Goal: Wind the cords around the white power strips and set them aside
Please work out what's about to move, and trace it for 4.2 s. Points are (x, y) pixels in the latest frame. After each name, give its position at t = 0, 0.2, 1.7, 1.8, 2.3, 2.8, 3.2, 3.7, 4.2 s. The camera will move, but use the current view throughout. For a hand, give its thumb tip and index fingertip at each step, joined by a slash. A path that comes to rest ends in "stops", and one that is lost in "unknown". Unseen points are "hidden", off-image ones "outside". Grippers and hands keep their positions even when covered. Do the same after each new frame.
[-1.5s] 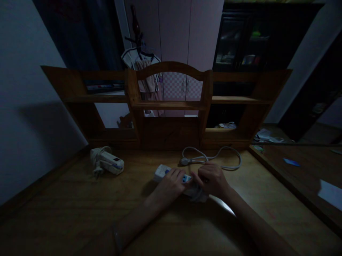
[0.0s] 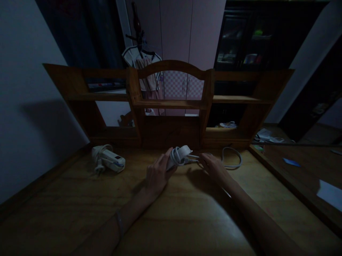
white power strip with gray cord: (174, 160) (170, 158) (183, 177) (184, 178) (185, 183) (186, 183) (176, 166) (174, 159) (176, 171)
left hand: (176, 165)/(173, 149) (174, 162)/(168, 146) (183, 177)/(192, 173) (184, 180)/(192, 174) (184, 182)/(194, 179) (183, 183)/(192, 177) (180, 171)/(177, 156) (173, 164)/(170, 150) (174, 173)/(180, 163)
right hand: (200, 161)/(198, 160) (196, 167)/(192, 164) (195, 175)/(195, 165) (195, 174)/(193, 166) (195, 174)/(189, 167) (194, 171)/(189, 168) (195, 171)/(189, 164) (190, 182)/(186, 182) (190, 181)/(190, 182)

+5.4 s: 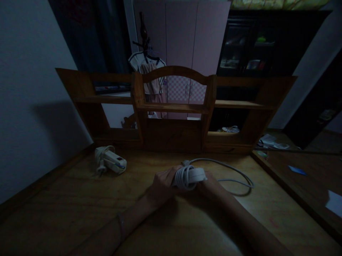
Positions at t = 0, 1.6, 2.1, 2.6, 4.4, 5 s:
white power strip with gray cord: (182, 178) (177, 197) (183, 225) (179, 187) (187, 221) (184, 199)
left hand: (187, 188)/(183, 167) (188, 208)/(192, 193) (184, 236)/(187, 238) unknown
right hand: (193, 178)/(191, 178) (191, 187)/(198, 181) (192, 200)/(192, 199) (191, 177)/(189, 181) (191, 182)/(189, 182) (194, 180)/(193, 181)

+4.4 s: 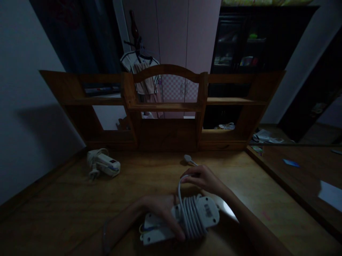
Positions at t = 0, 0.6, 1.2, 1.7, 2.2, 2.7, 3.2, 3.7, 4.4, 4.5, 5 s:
white power strip with gray cord: (180, 220) (178, 199) (172, 181) (172, 181) (173, 182) (173, 178) (173, 179) (174, 179) (173, 180) (174, 180) (177, 170)
right hand: (184, 181)/(182, 181) (188, 179)/(187, 180) (183, 178)/(184, 169) (185, 175)/(190, 175) (187, 172)/(190, 168) (188, 170)/(196, 177) (187, 173)/(198, 180) (185, 172)/(200, 182) (185, 170)/(197, 181) (186, 169)/(197, 180) (188, 168)/(197, 175)

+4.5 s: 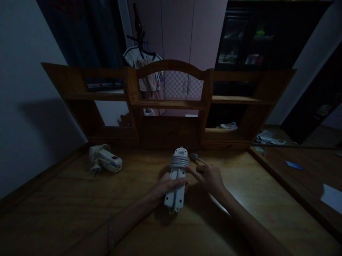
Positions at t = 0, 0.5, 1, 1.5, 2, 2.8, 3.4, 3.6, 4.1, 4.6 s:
white power strip with gray cord: (177, 178) (180, 168) (179, 169) (178, 169) (179, 170) (178, 169) (177, 168) (175, 167) (169, 160) (168, 159)
left hand: (187, 180)/(187, 181) (186, 178)/(177, 159) (186, 176)/(170, 157) (185, 174)/(172, 157) (186, 176)/(180, 164) (186, 176)/(172, 157) (184, 175)/(174, 158) (182, 171)/(175, 160) (176, 165)/(168, 153) (175, 164)/(165, 151)
right hand: (189, 168)/(200, 179) (191, 166)/(200, 174) (191, 166)/(197, 171) (191, 166)/(197, 173) (191, 166)/(199, 175) (190, 166)/(202, 178) (190, 167)/(200, 176) (192, 167)/(198, 172) (198, 164)/(197, 164) (201, 165)/(199, 160)

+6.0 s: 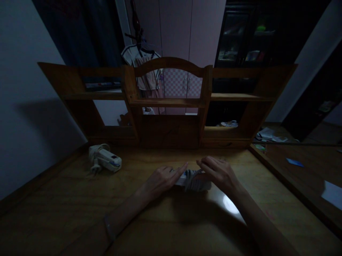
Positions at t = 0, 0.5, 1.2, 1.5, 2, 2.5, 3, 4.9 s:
white power strip with gray cord: (183, 178) (193, 194) (194, 194) (194, 191) (175, 162) (178, 167) (177, 166) (188, 167)
left hand: (173, 175)/(187, 165) (184, 187)/(198, 179) (182, 191)/(194, 185) (182, 191)/(191, 182) (181, 170)/(175, 159) (184, 176)/(181, 166) (183, 173)/(179, 165) (190, 192)/(183, 162)
right hand: (198, 173)/(197, 166) (194, 178)/(197, 177) (198, 178)/(198, 177) (198, 177)/(196, 178) (188, 174)/(188, 171) (186, 171)/(190, 177) (187, 170)/(190, 175) (189, 162)/(192, 156)

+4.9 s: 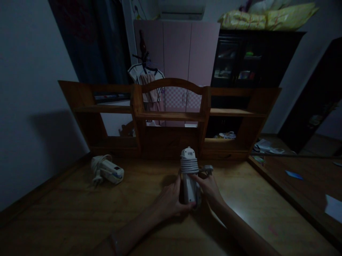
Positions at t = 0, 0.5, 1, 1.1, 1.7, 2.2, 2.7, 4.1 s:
white power strip with gray cord: (190, 179) (190, 179) (188, 184) (188, 183) (188, 183) (187, 184) stops
left hand: (194, 205)/(186, 174) (193, 200)/(190, 179) (182, 180)/(185, 178) (182, 179)/(185, 178) (181, 177)/(182, 170) (180, 176)/(180, 170) (182, 178)/(178, 168) (182, 182)/(175, 170)
right hand: (192, 174)/(194, 167) (192, 174)/(193, 165) (187, 180)/(188, 167) (188, 180)/(189, 167) (188, 179)/(190, 166) (191, 176)/(190, 165) (190, 176)/(191, 167) (189, 177)/(187, 178)

